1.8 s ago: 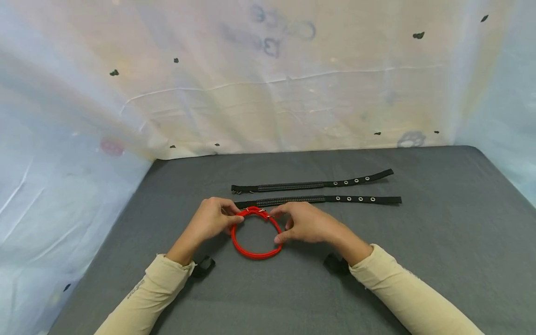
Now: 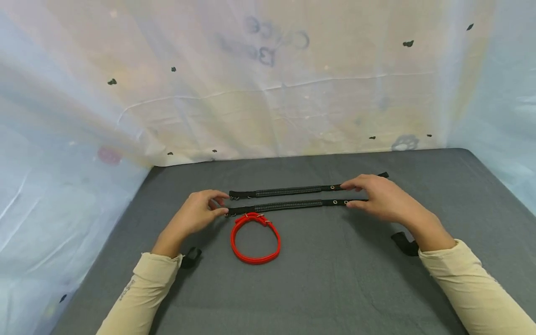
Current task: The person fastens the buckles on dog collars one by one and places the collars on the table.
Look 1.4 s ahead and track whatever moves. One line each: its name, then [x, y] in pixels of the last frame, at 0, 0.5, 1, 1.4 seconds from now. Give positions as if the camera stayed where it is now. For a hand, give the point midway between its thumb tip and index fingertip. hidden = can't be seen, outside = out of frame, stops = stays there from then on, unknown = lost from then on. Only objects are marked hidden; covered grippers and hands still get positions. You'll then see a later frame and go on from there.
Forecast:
right hand: [343, 198] [375, 202] [380, 204] [383, 205]

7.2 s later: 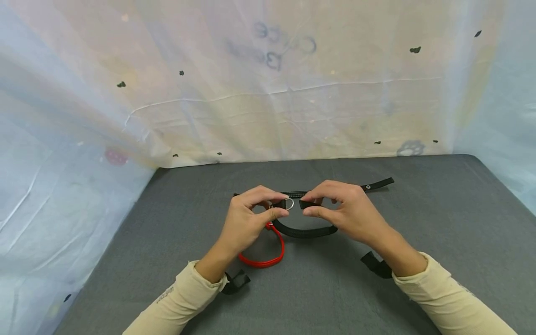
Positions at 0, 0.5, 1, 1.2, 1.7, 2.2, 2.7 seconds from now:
black dog collar with eyelets: [307, 233] [307, 238] [307, 241] [307, 243] [300, 239] [293, 229] [299, 226]
left hand: [285, 207] [290, 213] [292, 214] [293, 213] [287, 208] [263, 186] [269, 192]
right hand: [300, 210] [297, 214] [297, 215] [297, 216] [294, 215] [302, 204] [308, 198]

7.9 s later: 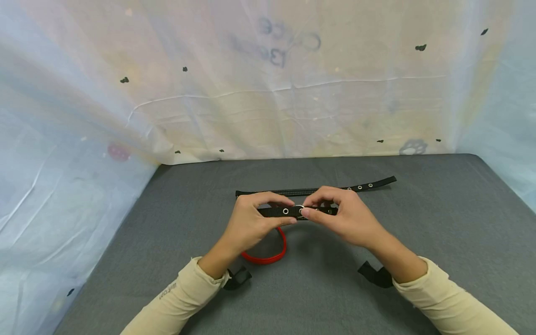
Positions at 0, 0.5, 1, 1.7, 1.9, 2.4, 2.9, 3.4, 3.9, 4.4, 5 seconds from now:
black dog collar with eyelets: [296, 215] [301, 214] [293, 223] [289, 229] [292, 233] [295, 239] [295, 244] [293, 243] [294, 247] [296, 243] [296, 238]
left hand: [293, 215] [283, 202] [271, 185] [273, 188] [280, 194] [288, 203] [287, 203] [287, 202] [287, 202] [288, 203] [289, 206]
right hand: [301, 212] [309, 199] [307, 200] [300, 201] [297, 203] [297, 203] [300, 201] [298, 206] [295, 207] [296, 209] [300, 206]

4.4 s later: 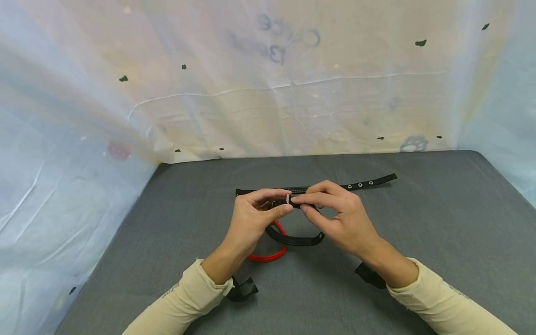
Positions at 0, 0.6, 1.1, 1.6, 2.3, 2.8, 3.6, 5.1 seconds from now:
black dog collar with eyelets: [296, 240] [295, 236] [294, 234] [302, 234] [304, 231] [301, 231] stops
left hand: [288, 201] [288, 204] [287, 201] [281, 195] [272, 185] [282, 192] stops
right hand: [296, 207] [300, 204] [297, 205] [299, 202] [304, 196] [300, 200] [300, 199] [305, 193]

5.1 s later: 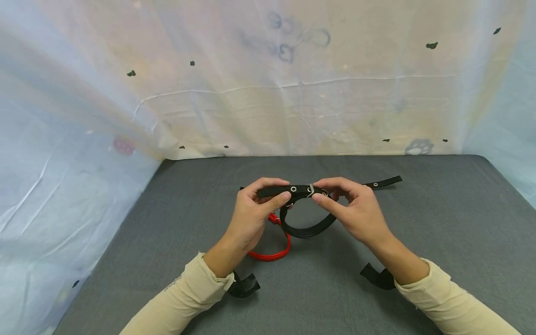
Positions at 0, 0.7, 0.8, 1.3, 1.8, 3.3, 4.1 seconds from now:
black dog collar with eyelets: [307, 233] [308, 234] [308, 234] [303, 238] [299, 241] [294, 247] [293, 247]
left hand: [286, 190] [289, 195] [290, 197] [293, 196] [294, 197] stops

